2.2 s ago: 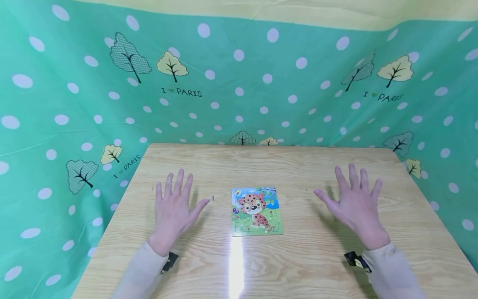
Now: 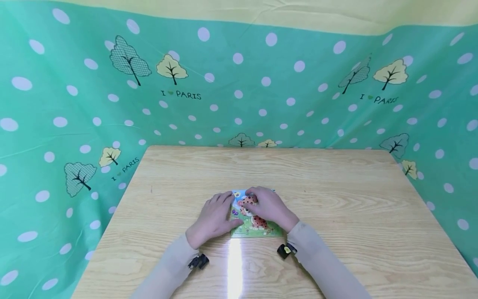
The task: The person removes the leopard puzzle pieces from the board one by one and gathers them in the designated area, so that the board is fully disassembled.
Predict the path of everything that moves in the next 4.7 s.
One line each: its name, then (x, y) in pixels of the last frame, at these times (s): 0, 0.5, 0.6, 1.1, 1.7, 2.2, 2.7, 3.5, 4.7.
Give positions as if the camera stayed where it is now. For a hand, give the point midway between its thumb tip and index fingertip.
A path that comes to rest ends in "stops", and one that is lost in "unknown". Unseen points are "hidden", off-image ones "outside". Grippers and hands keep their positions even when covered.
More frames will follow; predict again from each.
right hand: (241, 200) (239, 203) (239, 203) (239, 203) (240, 203) (240, 201) (240, 200) (242, 194) (249, 191)

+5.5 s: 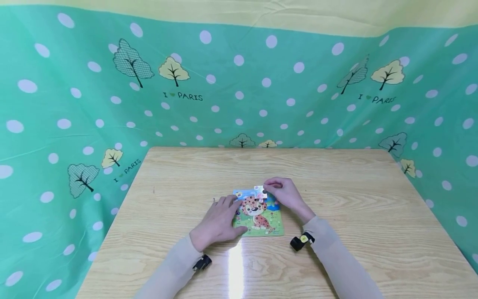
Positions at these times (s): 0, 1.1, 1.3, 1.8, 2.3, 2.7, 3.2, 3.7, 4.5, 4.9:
puzzle piece with sun and leopard ear: (260, 193) (285, 191) (289, 191) (300, 187) (314, 184) stops
right hand: (262, 187) (287, 186) (292, 185) (303, 182) (318, 177) (322, 176) (321, 176) (310, 176) (276, 190) (263, 196)

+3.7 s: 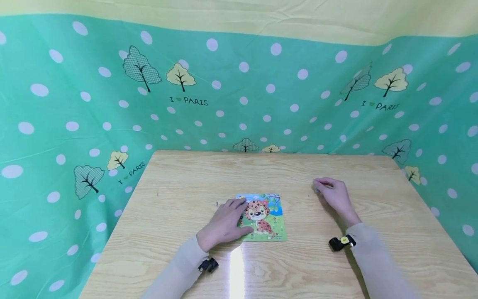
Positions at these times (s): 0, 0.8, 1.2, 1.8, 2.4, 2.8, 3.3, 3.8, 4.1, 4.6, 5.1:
right hand: (314, 181) (279, 194) (266, 200) (248, 205) (248, 208) (247, 209) (247, 209) (253, 204) (253, 205) (256, 204) (258, 204)

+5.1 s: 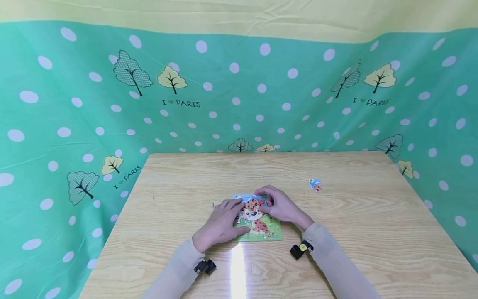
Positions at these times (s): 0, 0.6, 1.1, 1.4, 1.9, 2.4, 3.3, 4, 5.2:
puzzle piece with spotted leopard forehead: (255, 202) (255, 202) (255, 202) (254, 202) (257, 200) (271, 192) (292, 189) (313, 182) (330, 186)
right hand: (254, 204) (254, 204) (254, 204) (252, 205) (259, 197) (277, 190) (297, 189) (322, 182) (340, 182)

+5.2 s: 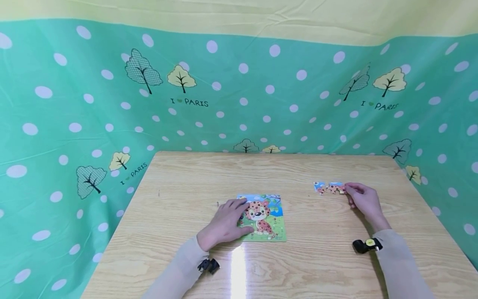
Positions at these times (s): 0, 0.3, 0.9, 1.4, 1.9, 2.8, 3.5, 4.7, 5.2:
right hand: (346, 186) (345, 186) (344, 187) (344, 187) (341, 185) (309, 188) (286, 195) (263, 202) (263, 200)

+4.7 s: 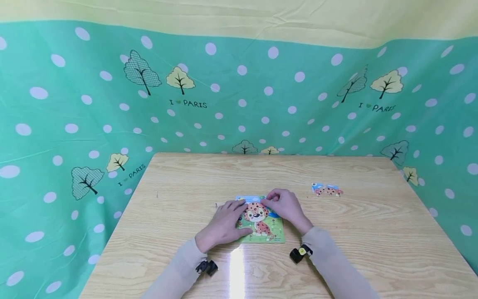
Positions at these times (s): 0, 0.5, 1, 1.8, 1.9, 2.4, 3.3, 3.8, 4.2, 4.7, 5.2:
puzzle piece with blue sky and leaves: hidden hidden (271, 203) (274, 202) (273, 201) (277, 201) (296, 199) (309, 196) (318, 195) (329, 191) (342, 190)
right hand: (262, 202) (262, 201) (265, 207) (269, 205) (270, 204) (277, 203) (293, 202) (308, 198) (318, 197) (329, 193) (341, 192)

